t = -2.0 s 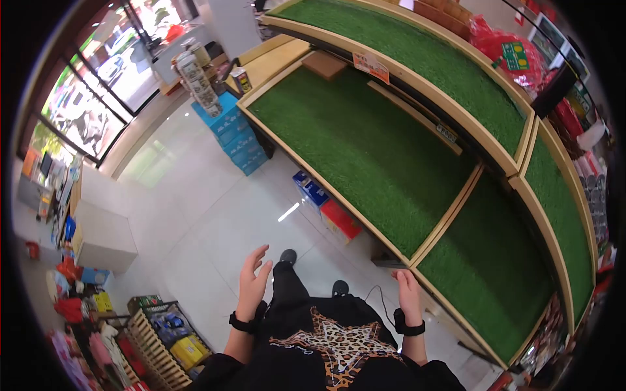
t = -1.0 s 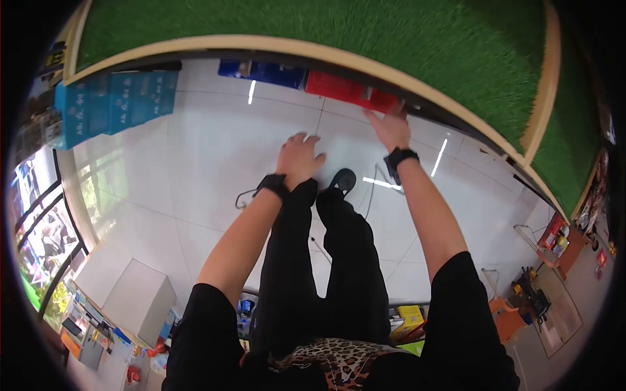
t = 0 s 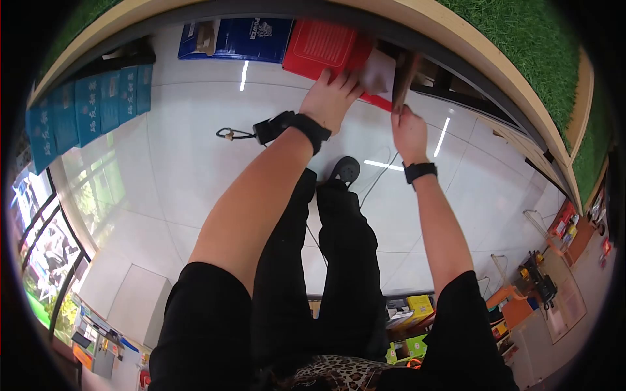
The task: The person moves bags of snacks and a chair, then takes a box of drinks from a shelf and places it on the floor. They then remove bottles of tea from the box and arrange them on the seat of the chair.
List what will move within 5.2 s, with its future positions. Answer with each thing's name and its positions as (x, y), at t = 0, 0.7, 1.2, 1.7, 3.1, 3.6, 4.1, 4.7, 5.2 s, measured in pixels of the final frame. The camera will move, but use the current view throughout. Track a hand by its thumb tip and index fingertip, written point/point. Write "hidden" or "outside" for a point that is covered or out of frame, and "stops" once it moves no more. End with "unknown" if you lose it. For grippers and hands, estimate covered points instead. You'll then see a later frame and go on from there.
red cardboard box of iced tea bottles: (342, 59) (382, 96) (371, 92) (358, 80) (344, 68) (344, 68) (344, 68) (355, 88) (357, 93)
dark blue cardboard drink box: (235, 40) (235, 40) (235, 40) (235, 40) (205, 40) (226, 44) (228, 40) (227, 50) (227, 50)
left hand: (334, 110)/(363, 82) (360, 88)/(364, 66) (351, 59)/(349, 46) (332, 71)/(333, 72) (335, 92)/(335, 89) (317, 110)/(306, 86) (322, 103)/(316, 103) (279, 90)/(275, 93) (291, 91)/(285, 93)
right hand: (394, 109)/(397, 113) (378, 146)/(362, 158) (377, 145)/(360, 151) (394, 142)/(377, 144) (186, 99)/(179, 64) (192, 146)/(186, 106) (178, 90)/(191, 33) (409, 101)/(404, 102) (357, 175)/(369, 147)

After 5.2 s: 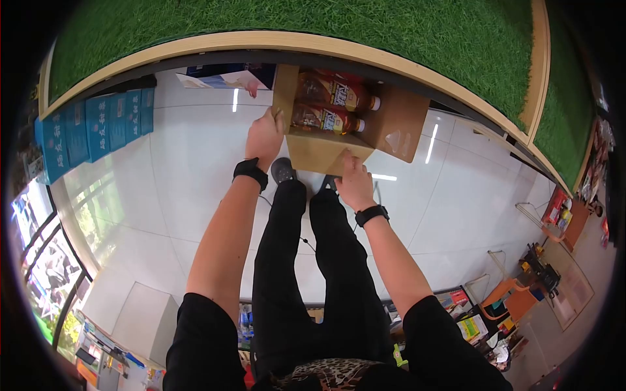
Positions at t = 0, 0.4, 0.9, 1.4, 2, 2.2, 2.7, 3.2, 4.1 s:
red cardboard box of iced tea bottles: (333, 109) (338, 111) (344, 115) (351, 125) (346, 157) (347, 155) (348, 152) (357, 155) (362, 155)
left hand: (281, 112)/(276, 114) (281, 112)/(273, 114) (285, 117)/(273, 126) (289, 138)/(278, 143) (301, 209)/(292, 216) (298, 209)/(291, 218) (292, 180)/(278, 182) (290, 168)/(277, 168) (296, 106)/(282, 82)
right hand: (340, 177)/(348, 153) (381, 152)/(398, 137) (395, 139)/(393, 152) (391, 159)/(390, 170) (403, 185)/(405, 191) (407, 183)/(409, 187) (409, 200)/(414, 199) (390, 223)/(397, 217) (360, 208)/(352, 213)

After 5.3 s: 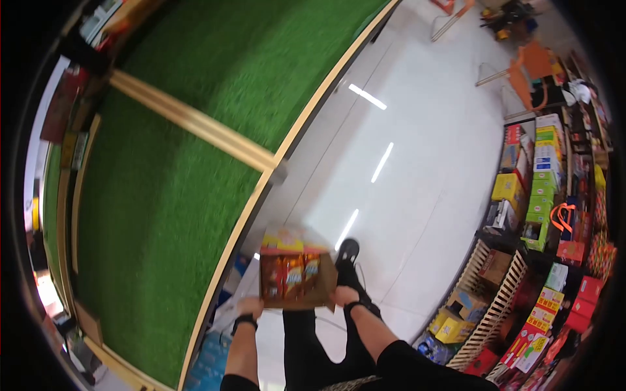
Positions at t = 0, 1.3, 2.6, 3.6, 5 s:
red cardboard box of iced tea bottles: (295, 277) (371, 237) (491, 101) (482, 88) (481, 79)
left hand: (263, 301)/(257, 304) (368, 255)/(351, 254) (513, 76)/(506, 74) (498, 69)/(493, 67) (565, 132)/(564, 138)
right hand: (329, 294)/(337, 296) (454, 250)/(450, 252) (537, 108)/(534, 113) (514, 90)/(513, 94) (571, 198)/(568, 192)

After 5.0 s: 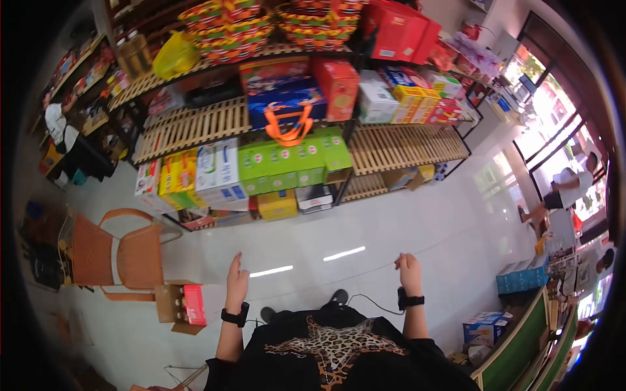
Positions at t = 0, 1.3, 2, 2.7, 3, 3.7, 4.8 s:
white carton with green leaf print: (377, 101) (377, 101) (377, 101) (375, 95) (379, 99) (384, 165) (370, 152)
blue and yellow porridge carton: (402, 93) (402, 93) (402, 93) (403, 88) (402, 87) (401, 86) (431, 152)
left hand: (245, 270)/(245, 257) (364, 169)/(361, 163) (394, 83)/(389, 85) (380, 80)/(370, 82) (380, 88)/(381, 94) (390, 158)/(389, 164) (367, 146)/(369, 150)
right hand: (402, 256)/(399, 266) (456, 181)/(453, 183) (417, 78)/(411, 79) (407, 77)/(402, 78) (407, 79)/(401, 78) (408, 74)/(405, 76) (439, 151)/(436, 152)

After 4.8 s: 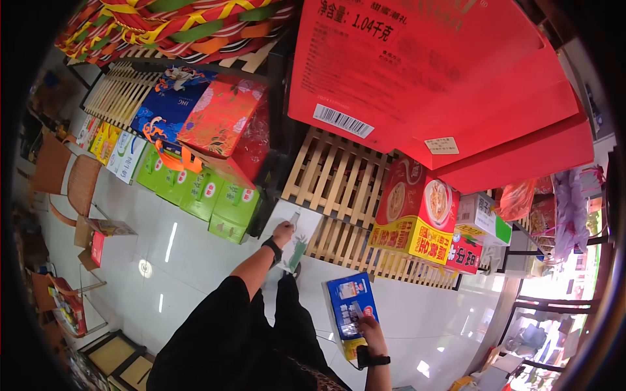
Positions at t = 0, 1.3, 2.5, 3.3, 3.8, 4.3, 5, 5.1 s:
blue and yellow porridge carton: (353, 313) (333, 246) stops
red and yellow porridge carton: (416, 213) (416, 213) (377, 314) (370, 266) (374, 259) (382, 264) stops
white and green coconut water carton: (483, 220) (483, 220) (483, 220) (483, 220) (483, 220) (483, 220) (491, 243) (484, 264)
left hand: (293, 224)/(293, 230) (314, 291)/(314, 282) (342, 336)/(353, 334) (350, 292)/(358, 291) (358, 285)/(358, 285) (455, 258)/(448, 239) (484, 250)/(479, 238) (474, 277)/(467, 260)
right hand: (361, 325)/(357, 320) (455, 253)/(447, 241) (379, 341)/(377, 337) (371, 279)/(372, 274) (388, 272)/(383, 267) (509, 270)/(507, 255) (509, 254)/(503, 247) (502, 275)/(497, 267)

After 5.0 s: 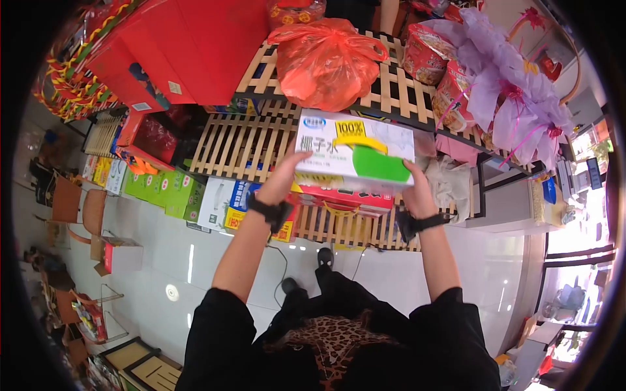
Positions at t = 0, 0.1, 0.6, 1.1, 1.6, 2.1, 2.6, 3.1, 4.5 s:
white and green coconut water carton: (355, 151) (356, 180) (341, 293) (343, 225) (320, 227) (317, 219) (311, 212) stops
red milk gift box with cartoon face: (344, 198) (344, 198) (344, 198) (344, 198) (344, 198) (344, 198) (344, 159) (346, 160) (344, 274)
left hand: (310, 153)/(316, 146) (309, 190)/(311, 175) (314, 293)/(311, 274) (321, 229)/(315, 217) (326, 247)/(317, 238) (317, 243)/(314, 240) (322, 207)/(330, 206) (317, 204)/(329, 198) (337, 309)/(346, 302)
right hand: (408, 163)/(397, 157) (409, 195)/(400, 187) (368, 305)/(368, 295) (364, 241)/(361, 231) (334, 218)/(335, 216) (335, 229)/(335, 222) (338, 225)/(339, 211) (335, 219)/(338, 214) (338, 316)/(345, 314)

